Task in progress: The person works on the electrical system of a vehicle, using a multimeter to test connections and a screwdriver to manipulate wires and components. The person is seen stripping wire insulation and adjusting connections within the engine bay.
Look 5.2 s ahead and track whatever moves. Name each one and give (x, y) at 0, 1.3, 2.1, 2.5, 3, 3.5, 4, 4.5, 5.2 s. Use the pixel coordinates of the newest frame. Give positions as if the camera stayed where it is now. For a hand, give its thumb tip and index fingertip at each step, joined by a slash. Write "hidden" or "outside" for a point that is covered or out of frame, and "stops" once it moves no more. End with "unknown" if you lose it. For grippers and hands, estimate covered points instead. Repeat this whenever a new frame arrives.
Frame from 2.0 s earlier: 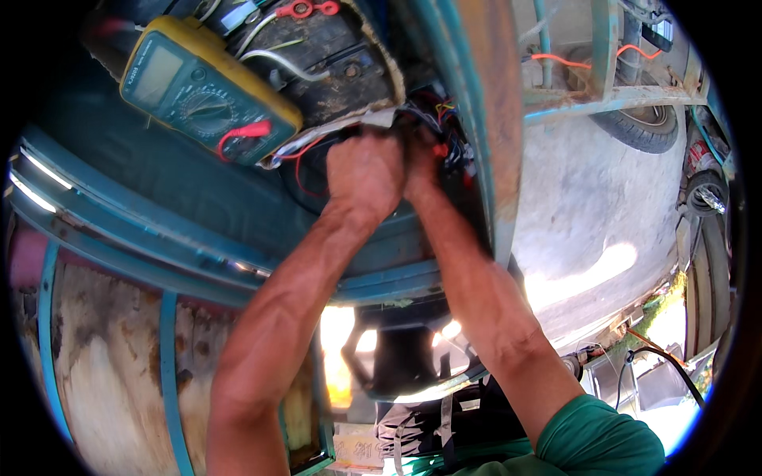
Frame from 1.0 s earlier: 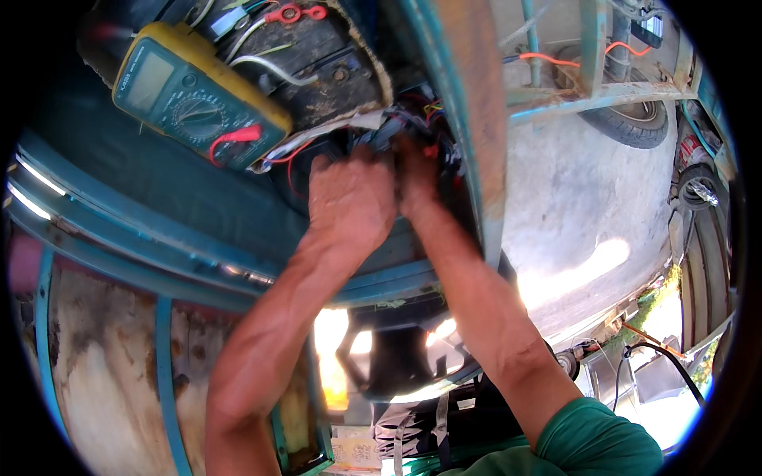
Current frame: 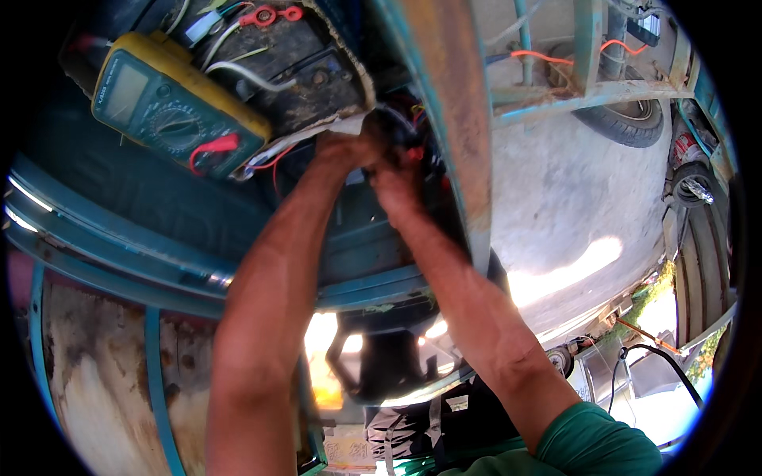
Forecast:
left hand: (381, 131)/(374, 127) (360, 165)/(359, 159) (361, 167)/(360, 158) (361, 168)/(361, 156) (362, 166)/(361, 158) (361, 162)/(358, 158) (378, 166)/(357, 161) (372, 165)/(365, 162) (371, 178)/(362, 162)
right hand: (374, 156)/(375, 153) (395, 130)/(383, 154) (394, 129)/(385, 154) (394, 128)/(388, 156) (393, 128)/(386, 153) (388, 130)/(384, 142) (386, 133)/(384, 143) (384, 135)/(374, 136) (367, 150)/(369, 146)

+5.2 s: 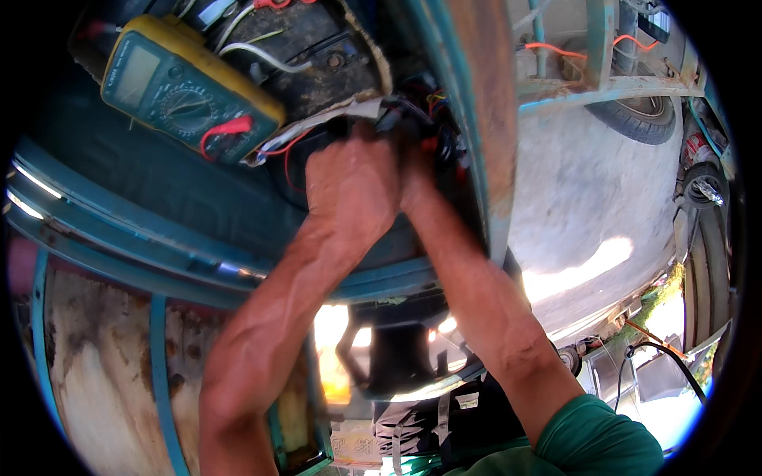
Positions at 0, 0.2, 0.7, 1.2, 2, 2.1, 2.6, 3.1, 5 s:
small screwdriver: hidden hidden hidden hidden hidden hidden (354, 267) hidden (390, 344)
small electrical part with white connector: hidden hidden hidden hidden (371, 238) (378, 257) (441, 289) (493, 208) hidden
left hand: (385, 167)/(376, 151) (363, 164)/(359, 151) (379, 139)/(370, 133) (390, 123)/(386, 111) (396, 128)/(384, 128) (394, 128)/(388, 125) (372, 261)/(377, 243) (393, 368)/(388, 358) (393, 350)/(385, 346)
right hand: (381, 141)/(383, 137) (387, 136)/(385, 138) (386, 140)/(388, 135) (394, 147)/(400, 136) (359, 245)/(372, 238) (367, 265)/(380, 254) (436, 300)/(440, 286) (456, 226)/(457, 183) (427, 167)/(423, 137)

